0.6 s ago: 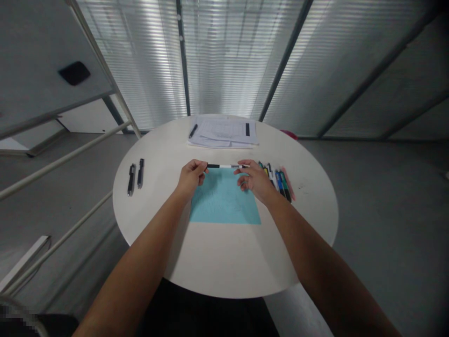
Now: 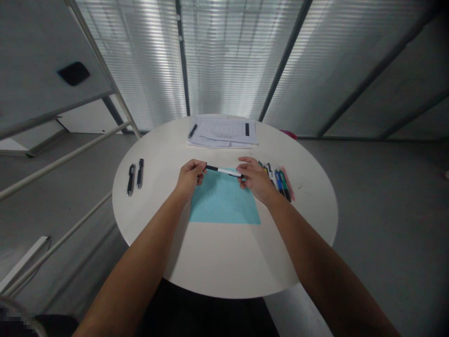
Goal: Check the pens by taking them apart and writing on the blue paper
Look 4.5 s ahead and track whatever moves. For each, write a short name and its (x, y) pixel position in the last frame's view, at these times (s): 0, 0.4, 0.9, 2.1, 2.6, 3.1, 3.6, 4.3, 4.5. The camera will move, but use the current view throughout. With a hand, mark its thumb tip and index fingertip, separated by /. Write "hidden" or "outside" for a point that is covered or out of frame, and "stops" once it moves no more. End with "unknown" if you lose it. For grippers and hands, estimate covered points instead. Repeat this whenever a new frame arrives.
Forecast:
white pen barrel with black grip: (224, 171) (227, 167) (228, 167) (238, 165) stops
small pen tip cone: hidden (207, 167) (203, 165) hidden hidden (202, 175) hidden hidden hidden
left hand: (207, 164)/(204, 168) (207, 164)/(204, 167) (203, 162)/(201, 165) (199, 161)/(202, 163) (200, 163)/(201, 166) (207, 175)/(205, 176) (204, 176)/(202, 174) stops
right hand: (239, 167)/(239, 163) (240, 172)/(240, 162) (240, 165)/(238, 167) (252, 163)/(250, 165) stops

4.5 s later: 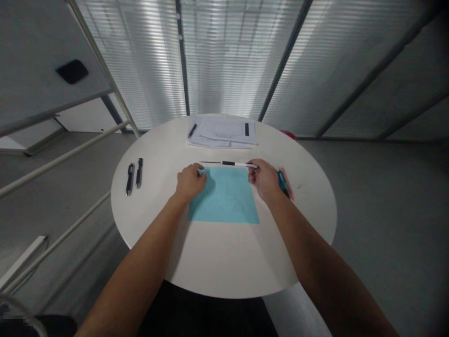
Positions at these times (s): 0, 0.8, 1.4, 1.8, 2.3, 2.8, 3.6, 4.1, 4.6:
white pen barrel with black grip: (239, 164) (240, 165) (241, 168) (240, 171) (244, 170) (247, 170) (250, 170) (251, 171) (242, 172)
left hand: (203, 175)/(204, 169) (210, 166)/(208, 167) stops
right hand: (253, 162)/(250, 164) (254, 163)/(251, 165) (248, 164)/(252, 163) (248, 168)/(249, 162) (254, 167)/(253, 160) (258, 168)/(257, 159) (263, 167)/(261, 158) (261, 166)/(259, 157) unknown

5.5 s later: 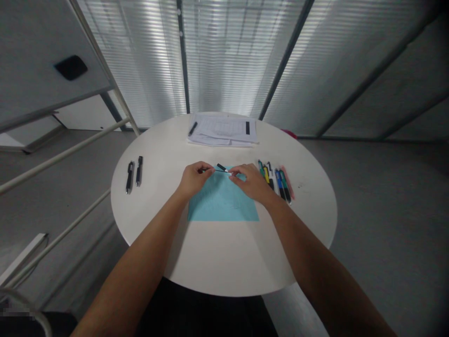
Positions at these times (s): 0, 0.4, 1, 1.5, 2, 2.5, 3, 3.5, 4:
left hand: (214, 170)/(213, 171) (216, 170)/(215, 172) (209, 174)/(212, 173) (209, 177)/(212, 174) (210, 176)/(213, 174) (182, 157)/(185, 157) stops
right hand: (232, 177)/(229, 173) (232, 177)/(230, 177) (236, 176)/(235, 176) (234, 177)/(236, 178) (233, 181)/(234, 181) (242, 168)/(240, 171) (244, 169)/(242, 172) (240, 172)/(239, 175) (233, 178)/(234, 178)

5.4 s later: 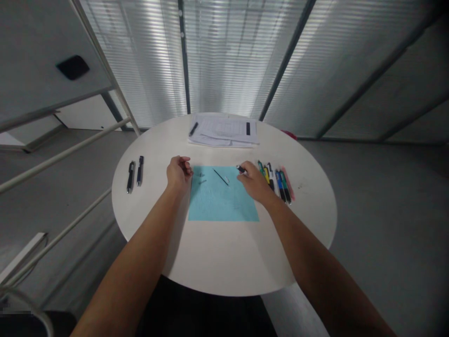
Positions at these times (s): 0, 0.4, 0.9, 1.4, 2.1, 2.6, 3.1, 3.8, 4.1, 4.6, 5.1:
white pen barrel with black grip: (243, 170) (235, 186) (234, 185) (240, 176) (247, 172) (244, 165) (234, 173) (232, 176) (234, 176) (237, 182) (234, 176)
left hand: (182, 158)/(187, 159) (182, 157)/(187, 159) (182, 158)/(187, 159) (184, 157)/(189, 159) (226, 182)/(227, 178) (219, 173)/(218, 176) (217, 167)/(215, 178) (222, 174)/(221, 180) (223, 176)/(222, 181) (224, 174)/(219, 171) (223, 172)/(221, 170)
right hand: (239, 176)/(239, 174) (231, 185)/(226, 182) (235, 185)/(227, 182) (238, 177)/(232, 175) (229, 173)/(228, 177) (238, 167)/(232, 168) (232, 174)/(224, 169) (228, 178)/(223, 177) (227, 178)/(223, 178) (229, 182)/(227, 177) (228, 178)/(224, 172)

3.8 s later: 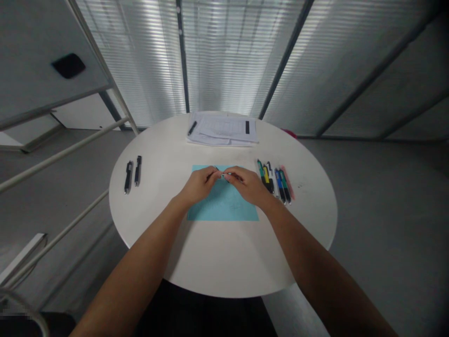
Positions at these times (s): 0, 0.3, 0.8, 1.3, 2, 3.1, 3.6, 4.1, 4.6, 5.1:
white pen barrel with black grip: (231, 175) (232, 176) (235, 181) (232, 175) (227, 182) (222, 193) (227, 185) (233, 178) (231, 181) (242, 168)
thin black ink refill: (221, 175) (221, 175) (221, 175) (221, 175) (221, 175) (221, 175) (221, 171) (222, 177) (223, 177) (237, 157)
left hand: (221, 173)/(220, 180) (222, 175)/(221, 181) (222, 173)/(217, 170) (221, 172)/(220, 170) (192, 162)/(196, 162) (203, 167)/(207, 170) stops
right hand: (226, 177)/(222, 176) (226, 178)/(222, 177) (227, 182)/(226, 176) (227, 178)/(223, 171) (220, 186)/(222, 181) (216, 194)/(209, 186) (224, 185)/(218, 178) (230, 181)/(234, 181) (240, 182)/(237, 181) (237, 168)/(237, 166)

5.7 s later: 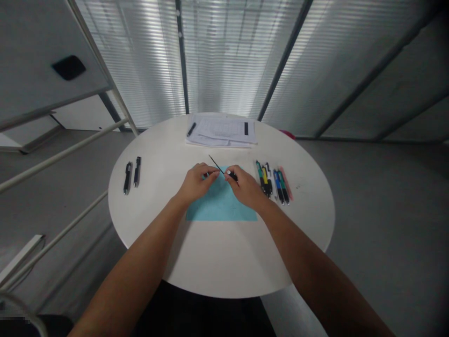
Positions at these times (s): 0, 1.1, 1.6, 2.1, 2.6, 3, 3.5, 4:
white pen barrel with black grip: (234, 176) (228, 175) (232, 176) (238, 167) (240, 166) (238, 170) (235, 173) (234, 175)
thin black ink refill: (218, 167) (207, 160) (209, 162) (229, 160) (232, 161) (228, 164) (226, 167) hidden
left hand: (218, 173)/(220, 173) (213, 163)/(213, 168) (215, 164)/(214, 169) (215, 174)/(216, 174) (211, 181)/(214, 179) (206, 180)/(209, 178) stops
right hand: (226, 176)/(224, 174) (225, 177)/(219, 175) (225, 176)/(220, 175) (234, 168)/(231, 165) (235, 167)/(232, 165) (231, 170)/(228, 166) (229, 172)/(225, 170) (227, 174)/(222, 171)

